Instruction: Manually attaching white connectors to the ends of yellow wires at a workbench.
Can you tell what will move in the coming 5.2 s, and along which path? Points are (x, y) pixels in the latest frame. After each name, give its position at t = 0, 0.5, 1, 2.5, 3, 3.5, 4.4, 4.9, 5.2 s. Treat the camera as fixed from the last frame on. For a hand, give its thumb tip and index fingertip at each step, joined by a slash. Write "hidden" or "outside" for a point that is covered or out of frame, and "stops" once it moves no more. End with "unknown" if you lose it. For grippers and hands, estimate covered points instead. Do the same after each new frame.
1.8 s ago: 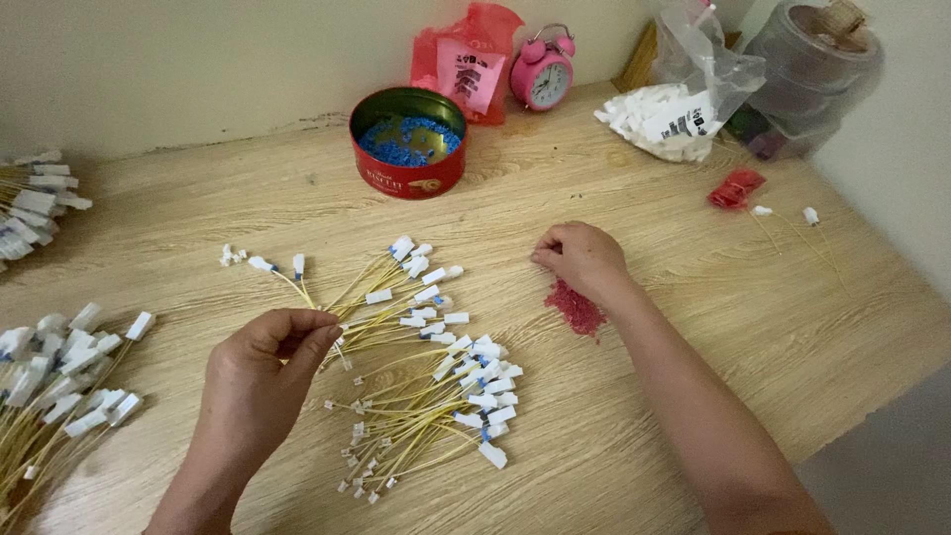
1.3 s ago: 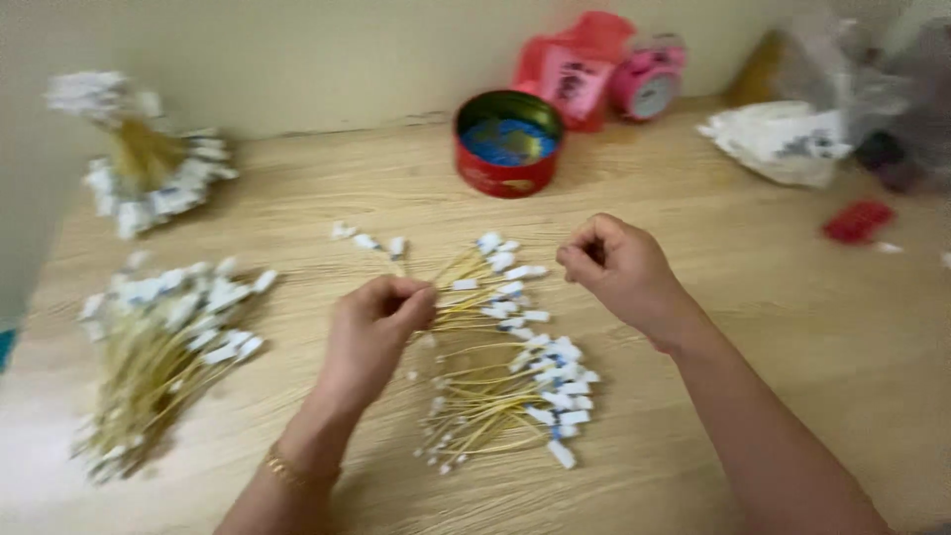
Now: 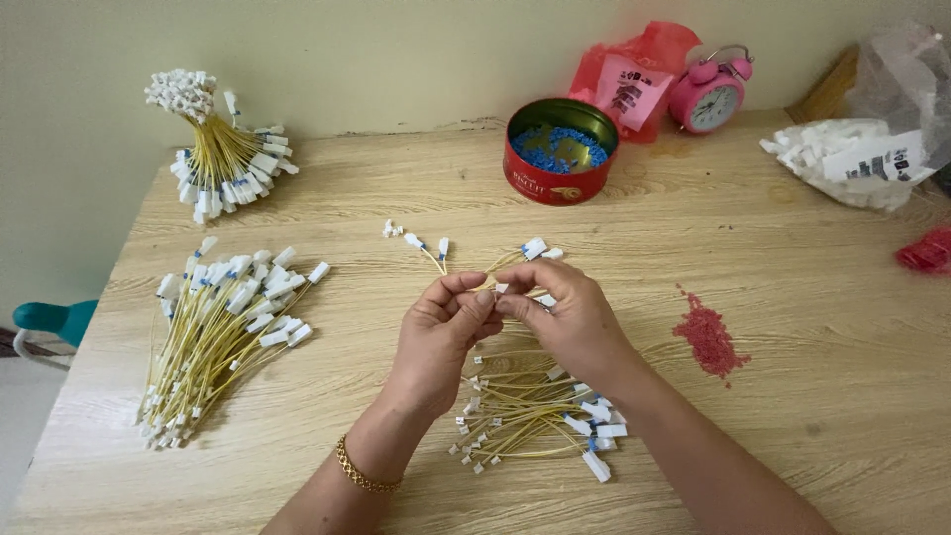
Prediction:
yellow wire with white connectors: hidden hidden hidden (467, 290) (505, 283) (509, 295) (527, 300) (529, 307) (526, 315)
left hand: (483, 294)/(484, 280) (477, 294)/(477, 272) (482, 296)/(486, 273) (418, 292)/(417, 283) (464, 285)/(469, 276) (482, 294)/(480, 271) (491, 301)/(489, 273) (493, 306)/(494, 276) (491, 317)/(492, 276)
right hand: (499, 303)/(498, 292) (506, 305)/(497, 296) (507, 302)/(500, 296) (672, 287)/(676, 288) (632, 268)/(641, 275) (518, 295)/(507, 287) (508, 303)/(502, 296) (511, 308)/(506, 299) (517, 315)/(505, 307)

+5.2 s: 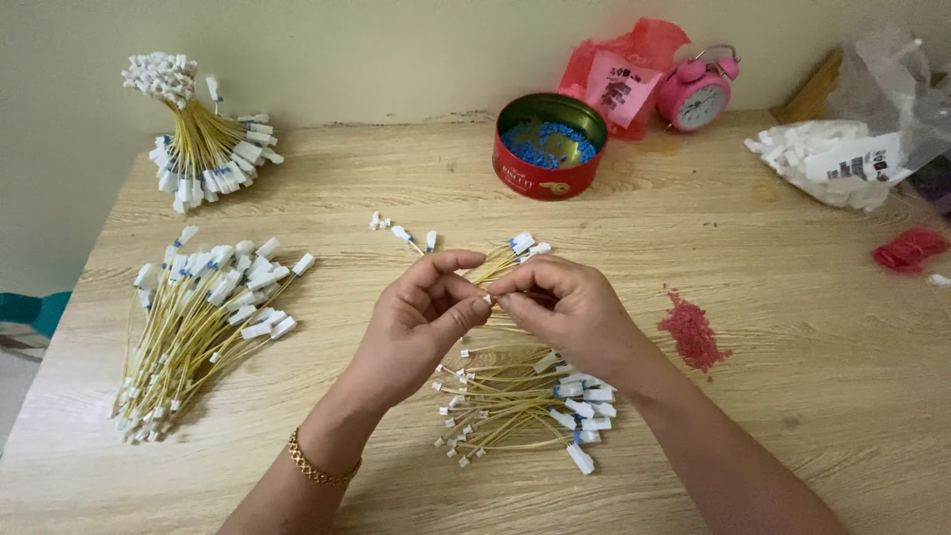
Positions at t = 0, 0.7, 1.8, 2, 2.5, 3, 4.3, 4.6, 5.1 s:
yellow wire with white connectors: (517, 300) (510, 370) hidden hidden hidden hidden hidden hidden hidden
yellow wire with white connectors: hidden hidden (471, 259) (478, 258) (498, 271) (486, 281) (516, 298) stops
left hand: (481, 302)/(483, 261) (424, 290)/(428, 267) (421, 262)/(424, 257) (430, 268)/(432, 262) (448, 278)/(453, 276) (456, 280)/(453, 262) (475, 295)/(474, 267) stops
right hand: (508, 301)/(495, 293) (482, 368)/(481, 366) (668, 284)/(673, 283) (660, 280)/(672, 280) (570, 276)/(575, 276) (489, 292)/(481, 280) (492, 305)/(487, 294) stops

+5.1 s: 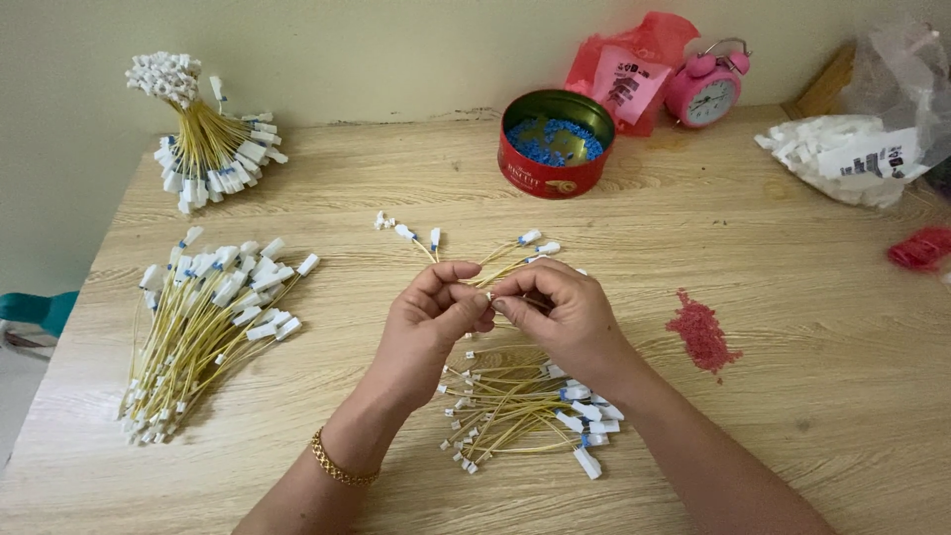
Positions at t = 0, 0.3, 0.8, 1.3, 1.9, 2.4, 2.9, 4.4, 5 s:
yellow wire with white connectors: (523, 302) (523, 305) (520, 307) (538, 363) hidden hidden hidden hidden hidden
yellow wire with white connectors: (435, 256) (435, 256) (435, 256) (435, 256) (446, 266) (462, 249) (467, 257) (503, 269) (496, 285)
left hand: (477, 297)/(477, 272) (480, 302)/(482, 275) (483, 310)/(485, 274) (429, 291)/(428, 272) (456, 314)/(443, 314) (415, 279)/(410, 266) (411, 273)/(413, 265) (455, 285)/(464, 281) (474, 296)/(483, 289)
right hand: (500, 303)/(497, 295) (501, 308)/(494, 298) (508, 309)/(493, 301) (493, 374)/(486, 371) (673, 322)/(665, 307) (683, 285)/(687, 283) (690, 262)/(697, 265) (564, 270)/(559, 266) (530, 280)/(517, 281)

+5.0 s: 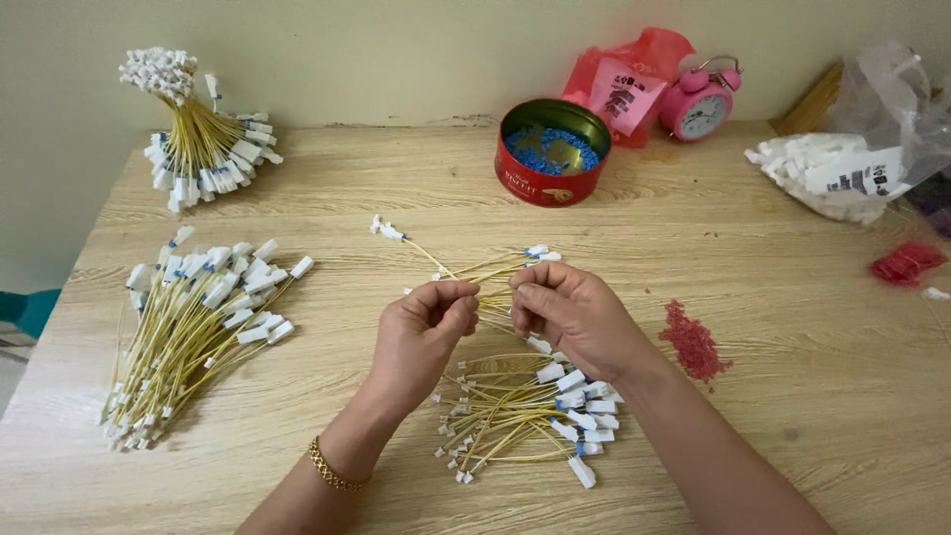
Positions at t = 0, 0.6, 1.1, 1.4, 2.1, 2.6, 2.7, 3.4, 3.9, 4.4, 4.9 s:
yellow wire with white connectors: (495, 291) (494, 293) (493, 297) (497, 297) (516, 308) (521, 313) (522, 315) (524, 328) (539, 367) hidden hidden
yellow wire with white connectors: (431, 259) (431, 259) (431, 259) (431, 259) (431, 259) (431, 259) (431, 259) (431, 259) (431, 259) (410, 253) (427, 208)
left hand: (470, 301)/(479, 295) (470, 300)/(477, 296) (473, 297)/(475, 283) (475, 300)/(475, 279) (484, 310)/(483, 282) (489, 316)/(490, 284) (487, 313)/(487, 280) (492, 333)/(492, 297) (412, 293)/(409, 275) (469, 289)/(457, 283) (397, 255)/(399, 246)
right hand: (526, 287)/(513, 287) (526, 291)/(512, 289) (514, 301)/(506, 300) (513, 300)/(502, 293) (501, 314)/(499, 303) (504, 317)/(499, 309) (506, 318)/(500, 310) (507, 329)/(493, 324) (495, 382)/(482, 369) (667, 289)/(667, 280) (642, 287)/(648, 291)

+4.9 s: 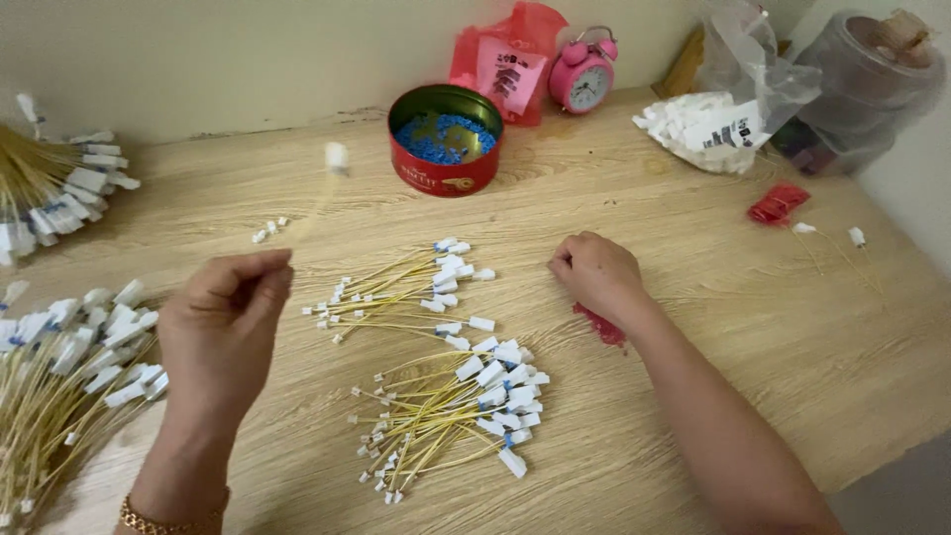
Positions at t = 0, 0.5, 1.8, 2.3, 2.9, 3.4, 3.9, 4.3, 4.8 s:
yellow wire with white connectors: (311, 217) (374, 286) (390, 307) (395, 312) (401, 314) (423, 385) hidden hidden hidden
left hand: (282, 273)/(283, 263) (354, 299)/(359, 282) (368, 304)/(377, 289) (375, 308)/(374, 288) (373, 314)/(370, 285) (303, 330)/(310, 315) (336, 285)/(334, 283) (339, 277)/(332, 274) (346, 284)/(340, 282)
right hand: (553, 263)/(561, 265) (508, 262)/(509, 256) (392, 310)/(391, 299) (390, 314)/(394, 302) (402, 313)/(395, 308) (388, 397)/(381, 388) (579, 305)/(571, 291) (583, 265)/(590, 263) (580, 260)/(589, 260)

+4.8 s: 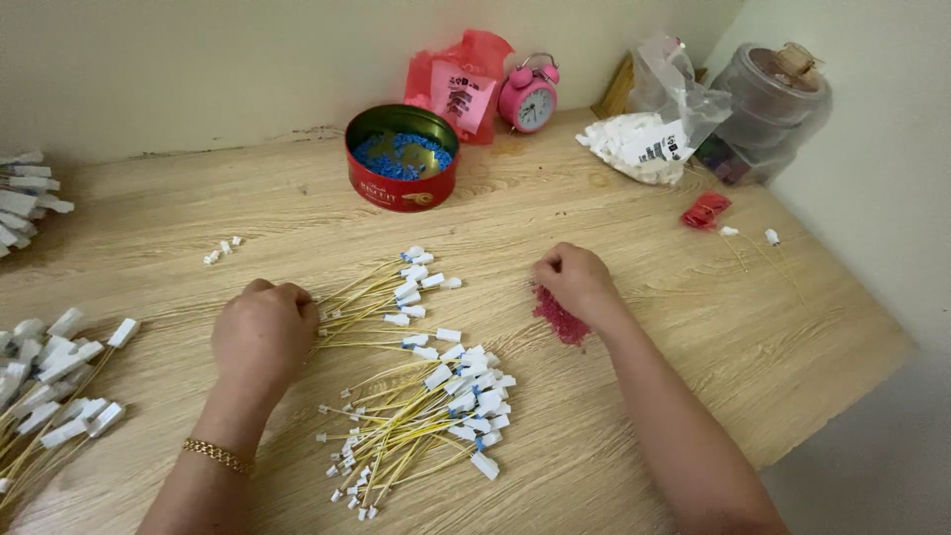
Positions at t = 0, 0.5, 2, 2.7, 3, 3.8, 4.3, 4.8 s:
yellow wire with white connectors: (361, 296) (359, 294) (389, 310) (399, 313) (403, 313) stops
left hand: (309, 304)/(302, 302) (311, 302)/(311, 298) (344, 297)/(362, 297) (357, 308)/(356, 296) (360, 313)/(358, 292) (352, 312)/(347, 288) (357, 316)/(355, 293) (358, 316)/(351, 284)
right hand: (538, 268)/(547, 268) (541, 256)/(538, 252) (376, 320)/(369, 307) (378, 316)/(374, 306) (379, 317)/(381, 311) (380, 313)/(378, 308) (378, 323)/(376, 314) (386, 320)/(379, 313)

